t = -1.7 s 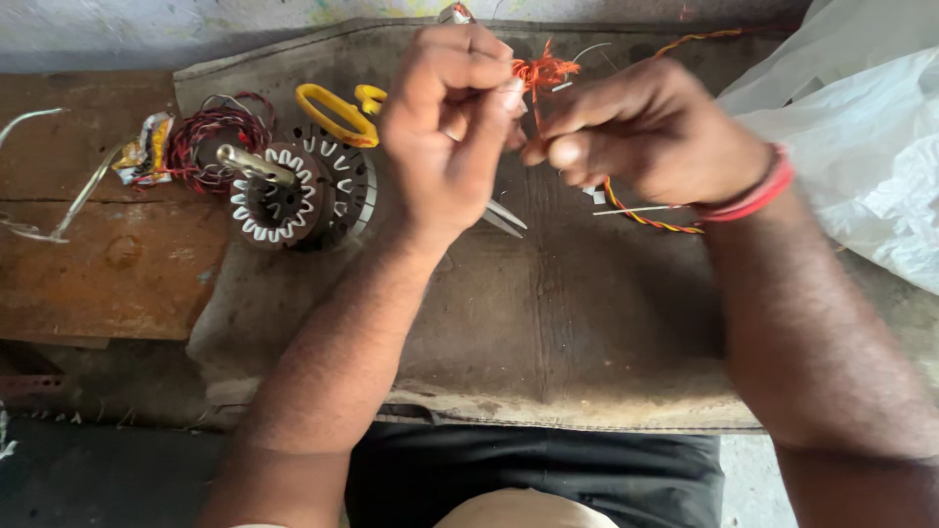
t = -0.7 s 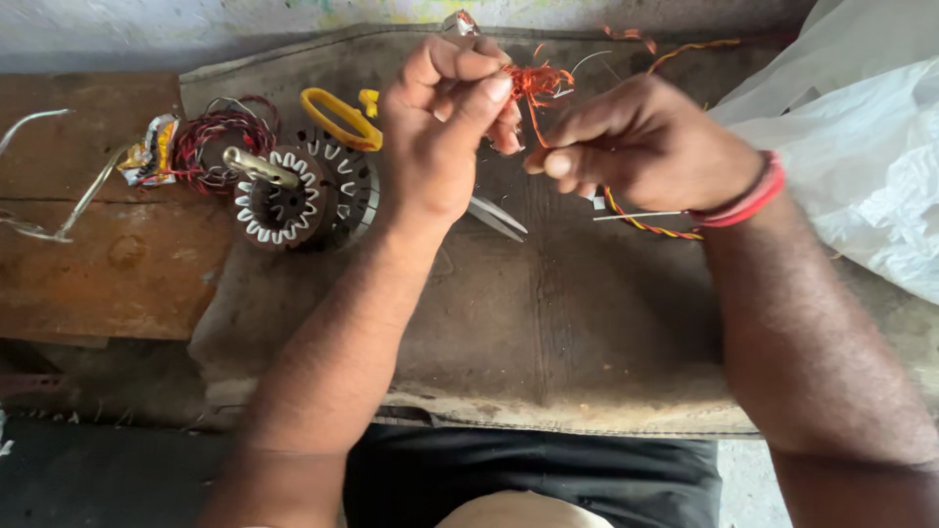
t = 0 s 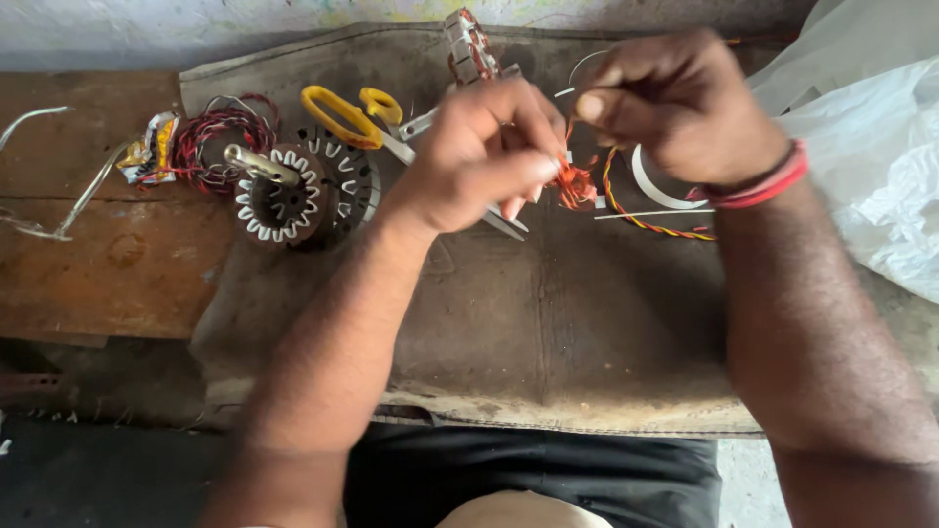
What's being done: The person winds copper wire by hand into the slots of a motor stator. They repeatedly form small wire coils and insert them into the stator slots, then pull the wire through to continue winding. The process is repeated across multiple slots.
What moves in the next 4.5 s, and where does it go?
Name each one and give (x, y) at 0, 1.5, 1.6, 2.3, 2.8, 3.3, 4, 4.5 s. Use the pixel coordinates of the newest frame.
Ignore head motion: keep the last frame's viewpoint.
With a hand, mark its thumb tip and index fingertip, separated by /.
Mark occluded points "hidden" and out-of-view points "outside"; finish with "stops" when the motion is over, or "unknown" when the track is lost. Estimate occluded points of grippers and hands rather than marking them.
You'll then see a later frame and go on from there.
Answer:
small copper wire bundle: (574, 182) (567, 156) (563, 160) (524, 77) (536, 85) (555, 89) (583, 63) hidden
copper-wound motor stator with shaft: (474, 59) (474, 59) (474, 59) (474, 59) (474, 59) (474, 59) (489, 80) (519, 86)
left hand: (550, 165)/(543, 155) (528, 136)/(515, 130) (539, 149)/(526, 140) (517, 90)/(500, 94) (524, 99)/(501, 98) (529, 105)/(516, 85) (511, 159)/outside (543, 157)/(485, 3)
right hand: (580, 101)/(588, 121) (556, 135)/(554, 131) (560, 127)/(562, 125) (549, 105)/(546, 97) (528, 134)/(549, 115) (563, 96)/(566, 87) (583, 77)/(576, 112) (627, 108)/(631, 105)

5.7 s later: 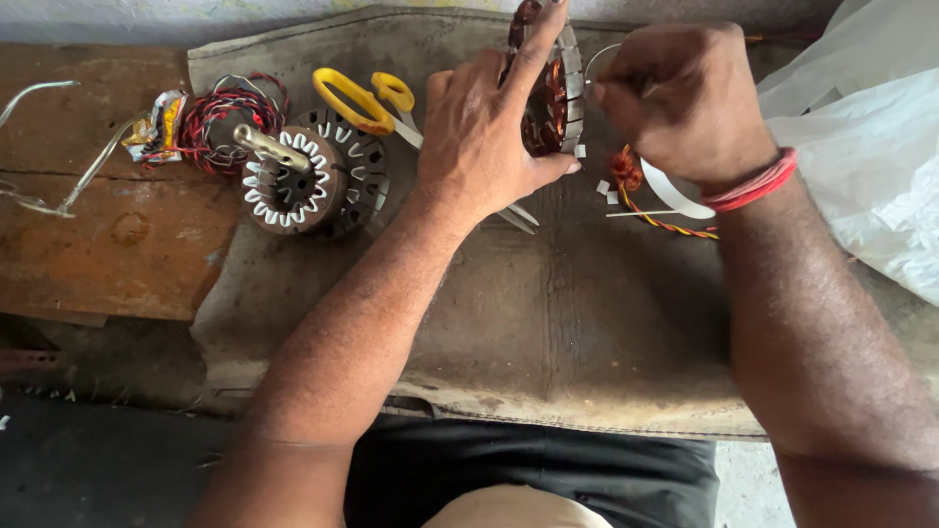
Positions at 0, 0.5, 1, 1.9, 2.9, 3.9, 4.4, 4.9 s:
left hand: (568, 167)/(557, 9) (566, 168)/(542, 11) (570, 164)/(531, 6) (569, 167)/(540, 7) (567, 169)/(539, 3) (571, 168)/(540, 6) (568, 173)/(540, 6) (569, 172)/(528, 1)
right hand: (609, 85)/(613, 83) (663, 33)/(670, 17) (654, 72)/(652, 47) (743, 24)/(749, 6) (596, 109)/(603, 98) (610, 102)/(594, 75) (637, 72)/(644, 78) (687, 63)/(685, 6)

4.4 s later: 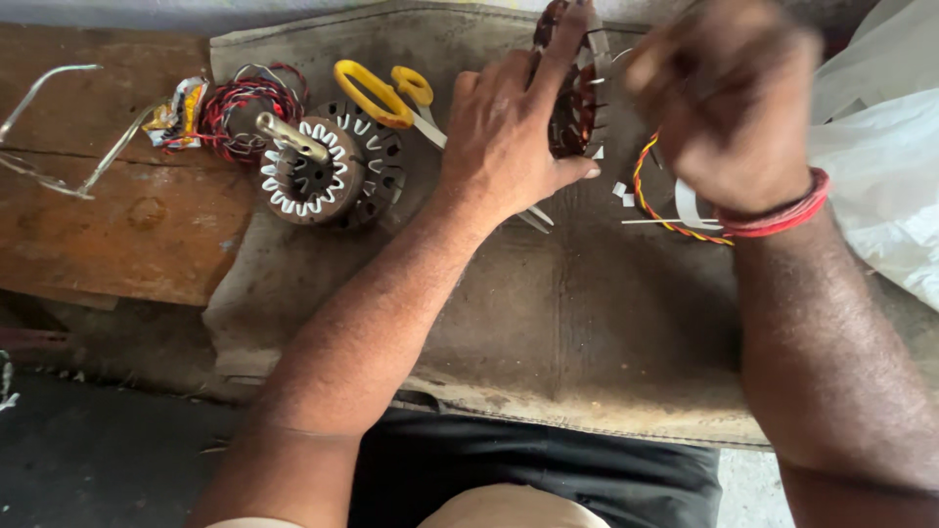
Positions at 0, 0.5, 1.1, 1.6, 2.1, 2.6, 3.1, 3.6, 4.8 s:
copper-wound motor stator with shaft: (572, 82) (578, 81) (582, 82) (581, 84) (587, 80) (574, 76) (604, 73) (586, 76) (554, 73)
left hand: (588, 175)/(576, 8) (589, 174)/(563, 2) (593, 176)/(570, 15) (589, 168)/(571, 21) (591, 168)/(558, 25) (595, 167)/(564, 37) (535, 71)/(506, 3) (562, 21)/outside (490, 15)/outside
right hand: (668, 78)/(675, 84) (718, 71)/(721, 14) (646, 94)/(648, 90) (725, 21)/(740, 33) (721, 29)/outside (615, 99)/(652, 15) (640, 68)/(656, 22) (630, 83)/(649, 29) (753, 24)/(762, 23)

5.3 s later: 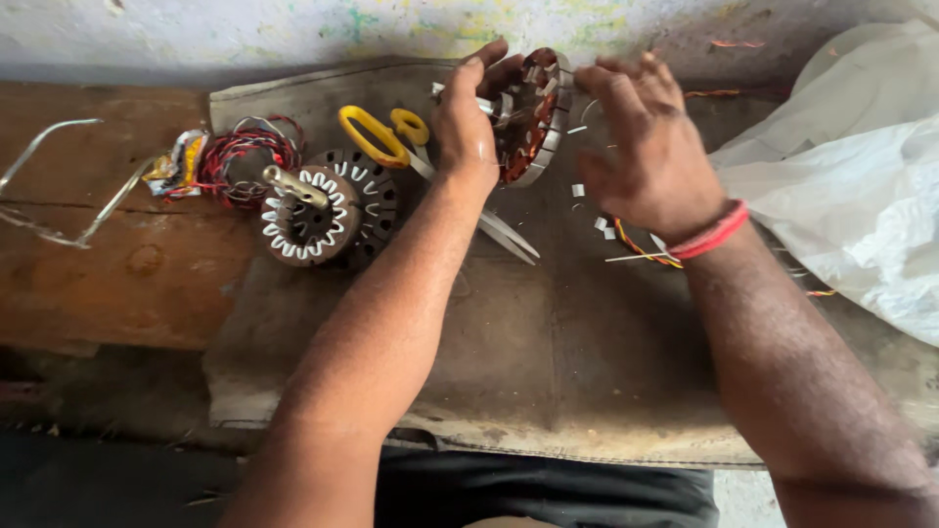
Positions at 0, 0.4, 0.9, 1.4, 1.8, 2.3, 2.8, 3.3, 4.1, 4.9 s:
left hand: (473, 66)/(503, 44) (479, 66)/(505, 43) (493, 67)/(517, 43) (475, 63)/(502, 41) (481, 64)/(505, 43) (488, 63)/(510, 46) (473, 62)/(500, 43) stops
right hand: (594, 153)/(589, 85) (618, 107)/(620, 117) (689, 66)/(695, 90) (734, 68)/(738, 43) (581, 148)/(583, 103) (654, 73)/(671, 79) (714, 65)/(727, 60) (589, 138)/(589, 83) (700, 86)/(697, 103) (576, 146)/(584, 110)

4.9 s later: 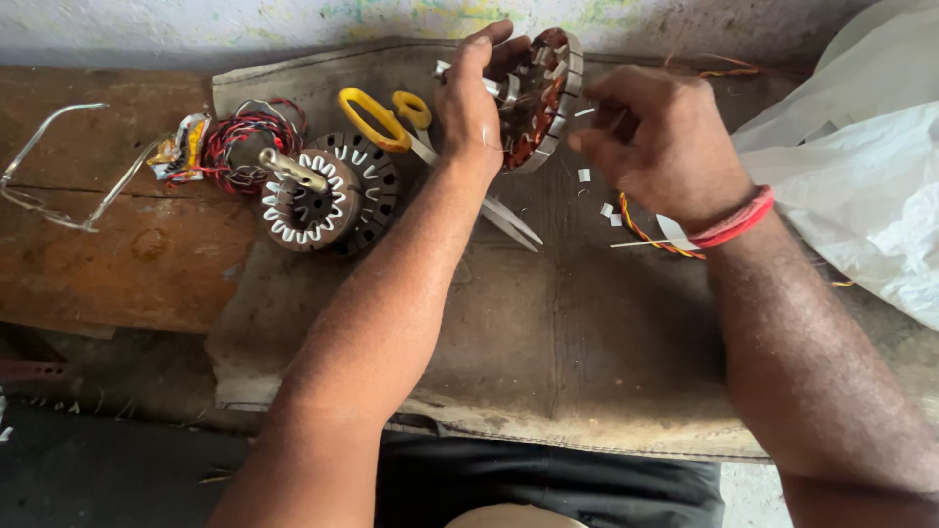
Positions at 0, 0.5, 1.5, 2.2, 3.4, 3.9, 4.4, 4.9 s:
copper-wound motor stator with shaft: (541, 100) (538, 100) (543, 108) (541, 100) (541, 104) (546, 105) (553, 108) (583, 95)
left hand: (478, 51)/(502, 28) (476, 47)/(501, 28) (486, 51)/(508, 29) (481, 48)/(502, 27) (482, 49)/(504, 31) (486, 46)/(511, 32) (476, 22)/(451, 4) (576, 89)/(572, 70)
right hand: (580, 133)/(588, 94) (700, 68)/(699, 70) (619, 96)/(620, 90) (737, 28)/(728, 19) (690, 66)/outside (546, 155)/(614, 11) (569, 156)/(597, 33) (560, 164)/(621, 12)

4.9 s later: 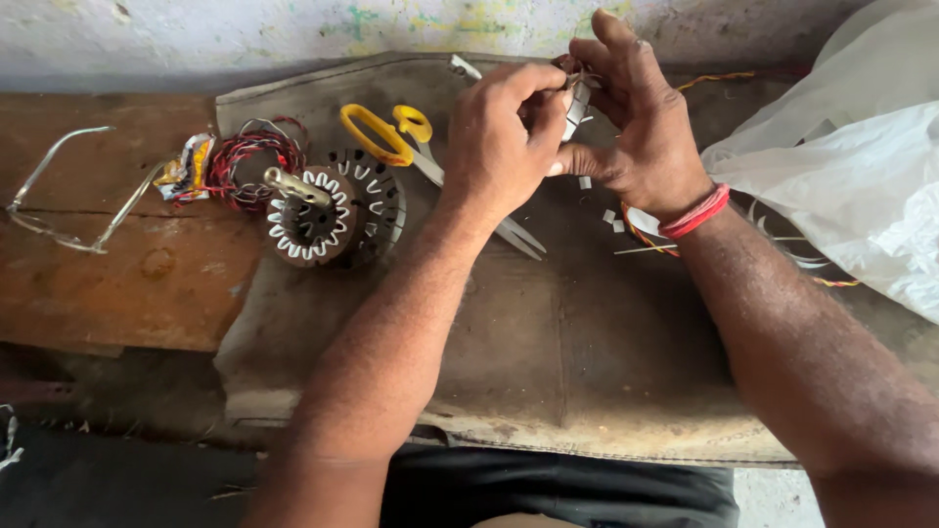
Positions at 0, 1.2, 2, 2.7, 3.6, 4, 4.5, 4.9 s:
copper-wound motor stator with shaft: (569, 103) (569, 99) (568, 101) (563, 114) (559, 115) (565, 111) (562, 115) (551, 119)
left hand: (562, 97)/(557, 79) (558, 103)/(553, 101) (551, 111)/(538, 106) (539, 113)/(536, 75) (525, 81)/(525, 51) (567, 102)/(545, 111) (558, 94)/(545, 105) (528, 89)/(520, 102)
right hand: (550, 171)/(603, 20) (539, 177)/(594, 31) (538, 179)/(589, 32) (534, 188)/(563, 63) (539, 191)/(575, 50) (539, 186)/(578, 47) (534, 193)/(579, 38) (538, 188)/(582, 37)

